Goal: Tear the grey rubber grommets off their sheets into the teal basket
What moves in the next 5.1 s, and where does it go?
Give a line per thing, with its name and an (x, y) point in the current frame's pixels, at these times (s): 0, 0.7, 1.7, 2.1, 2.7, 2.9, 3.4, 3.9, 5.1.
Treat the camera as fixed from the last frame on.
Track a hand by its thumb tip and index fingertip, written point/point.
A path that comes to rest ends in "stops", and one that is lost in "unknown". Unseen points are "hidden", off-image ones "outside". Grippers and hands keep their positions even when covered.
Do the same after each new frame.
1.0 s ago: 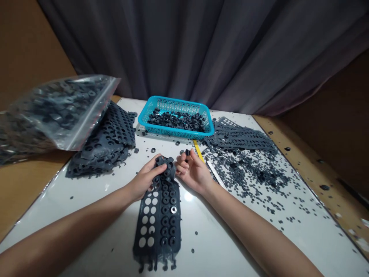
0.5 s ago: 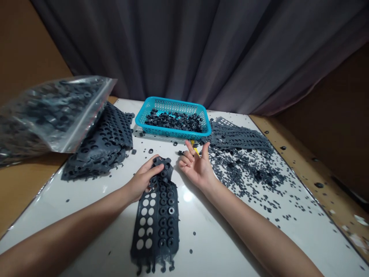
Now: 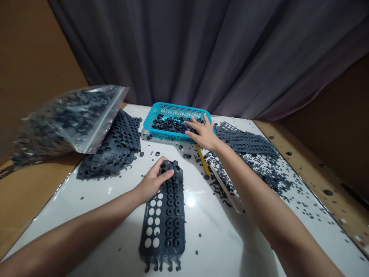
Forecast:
grey rubber grommet: hidden hidden hidden hidden (184, 165) (187, 164) (193, 161) hidden hidden
left hand: (174, 168)/(170, 167) (176, 180)/(173, 178) (175, 169)/(176, 178) (174, 166)/(174, 177) (168, 159)/(168, 172) (165, 159)/(167, 160) (168, 161)/(168, 163) (168, 164)/(170, 163) (167, 159)/(168, 166)
right hand: (185, 130)/(185, 124) (178, 185)/(191, 186) (171, 179)/(177, 180) (174, 170)/(181, 179) (187, 159)/(184, 173) (192, 156)/(187, 172) (202, 149)/(191, 170) (193, 135)/(195, 130) (192, 148)/(195, 159)

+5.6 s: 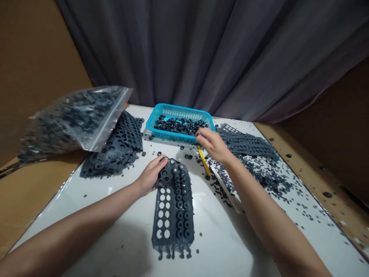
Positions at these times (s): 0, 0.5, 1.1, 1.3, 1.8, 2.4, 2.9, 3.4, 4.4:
grey rubber grommet sheet: (174, 204) (174, 204) (170, 206) (169, 207) (178, 192) (170, 205) (169, 198) (167, 200) (170, 184)
left hand: (168, 158)/(168, 161) (169, 158)/(168, 164) (168, 159)/(168, 161) (161, 159)/(155, 155) (187, 186)/(184, 177) (180, 178)/(177, 185) (181, 181)/(179, 173) (184, 182)/(180, 180) (162, 157)/(164, 160)
right hand: (194, 139)/(197, 143) (193, 126)/(195, 132) (172, 177)/(181, 175) (175, 176)/(183, 173) (182, 175)/(189, 174) (191, 164)/(193, 175) (185, 180)/(193, 177) (182, 179)/(189, 182) (209, 122)/(202, 136)

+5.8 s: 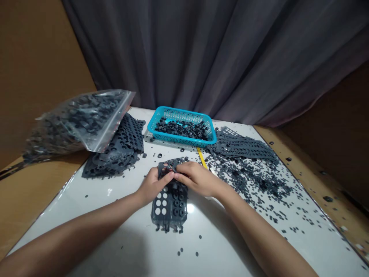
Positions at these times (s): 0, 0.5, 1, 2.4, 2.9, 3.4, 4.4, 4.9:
grey rubber grommet sheet: (170, 194) (170, 193) (170, 191) (171, 186) (165, 196) (163, 196) stops
left hand: (173, 172)/(174, 175) (174, 170)/(181, 170) (171, 165)/(174, 171) (172, 168)/(173, 166) (180, 184)/(181, 180) (175, 171)/(176, 174) (183, 182)/(186, 172) (181, 174)/(181, 181)
right hand: (175, 176)/(185, 182) (180, 168)/(184, 175) (189, 156)/(191, 169) (191, 156)/(187, 155) (182, 179)/(192, 183) (206, 137)/(206, 147) (180, 179)/(189, 178) (178, 173)/(186, 180)

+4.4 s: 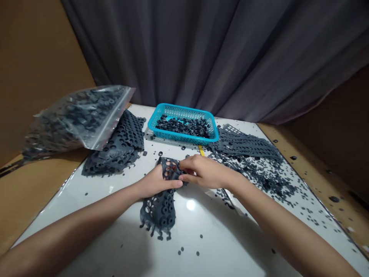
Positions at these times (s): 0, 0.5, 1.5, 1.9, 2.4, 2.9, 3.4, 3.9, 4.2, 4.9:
grey rubber grommet sheet: (162, 196) (162, 197) (165, 191) (162, 192) (165, 186) (170, 184) (168, 193) (161, 185) (161, 182) (160, 177)
left hand: (184, 181)/(187, 171) (182, 173)/(182, 180) (180, 172)/(178, 172) (183, 176)/(182, 177) (176, 166)/(176, 168) (178, 170)/(177, 167) (180, 181)/(177, 171) (173, 163)/(175, 166) (176, 169)/(176, 175) (171, 157)/(172, 162)
right hand: (181, 177)/(190, 176) (179, 172)/(187, 179) (178, 178)/(184, 176) (182, 174)/(188, 181) (201, 140)/(203, 148) (193, 133)/(190, 128) (175, 175)/(183, 176) (176, 166)/(180, 168) (175, 180)/(182, 178) (190, 149)/(193, 160)

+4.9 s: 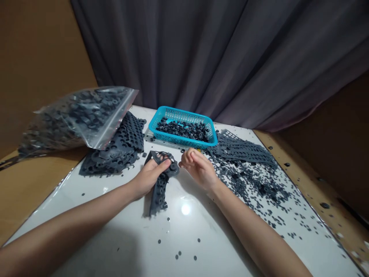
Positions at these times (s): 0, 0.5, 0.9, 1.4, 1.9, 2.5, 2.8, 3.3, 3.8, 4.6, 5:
grey rubber grommet sheet: (161, 178) (162, 185) (164, 185) (165, 182) (168, 176) (163, 183) (166, 185) (161, 187) (166, 176) (167, 175) (165, 168)
left hand: (172, 159)/(172, 164) (177, 170)/(176, 169) (180, 172)/(179, 172) (174, 166)/(174, 166) (180, 179)/(177, 164) (178, 177)/(171, 170) (179, 177)/(176, 174) (176, 170)/(171, 177) (166, 155)/(164, 165) (168, 160)/(167, 170) (165, 160)/(164, 167)
right hand: (191, 152)/(193, 163) (176, 173)/(181, 173) (181, 168)/(187, 177) (190, 147)/(193, 158) (195, 134)/(196, 132) (179, 172)/(181, 165) (179, 177)/(186, 179) (174, 167)/(183, 174) (172, 153)/(172, 157) (185, 149)/(182, 159) (189, 143)/(186, 145)

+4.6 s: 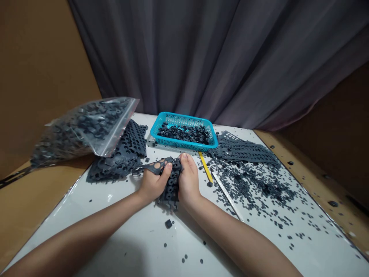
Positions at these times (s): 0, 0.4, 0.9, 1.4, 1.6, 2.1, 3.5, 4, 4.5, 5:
grey rubber grommet sheet: (170, 178) (167, 172) (164, 184) (164, 175) (162, 175) (160, 173) (169, 184) (164, 177) stops
left hand: (169, 164)/(170, 174) (167, 164)/(167, 171) (169, 169)/(171, 174) (176, 172)/(176, 177) (175, 171)/(176, 175) (165, 157)/(167, 161) (178, 172)/(179, 169) (181, 180)/(179, 181) (173, 164)/(170, 174) (174, 163)/(174, 168)
right hand: (186, 153)/(183, 162) (189, 147)/(186, 149) (175, 175)/(183, 179) (178, 170)/(184, 173) (177, 171)/(183, 176) (184, 153)/(188, 163) (180, 178)/(184, 173) (178, 177)/(188, 183) (178, 169)/(179, 178) (177, 172)/(183, 175)

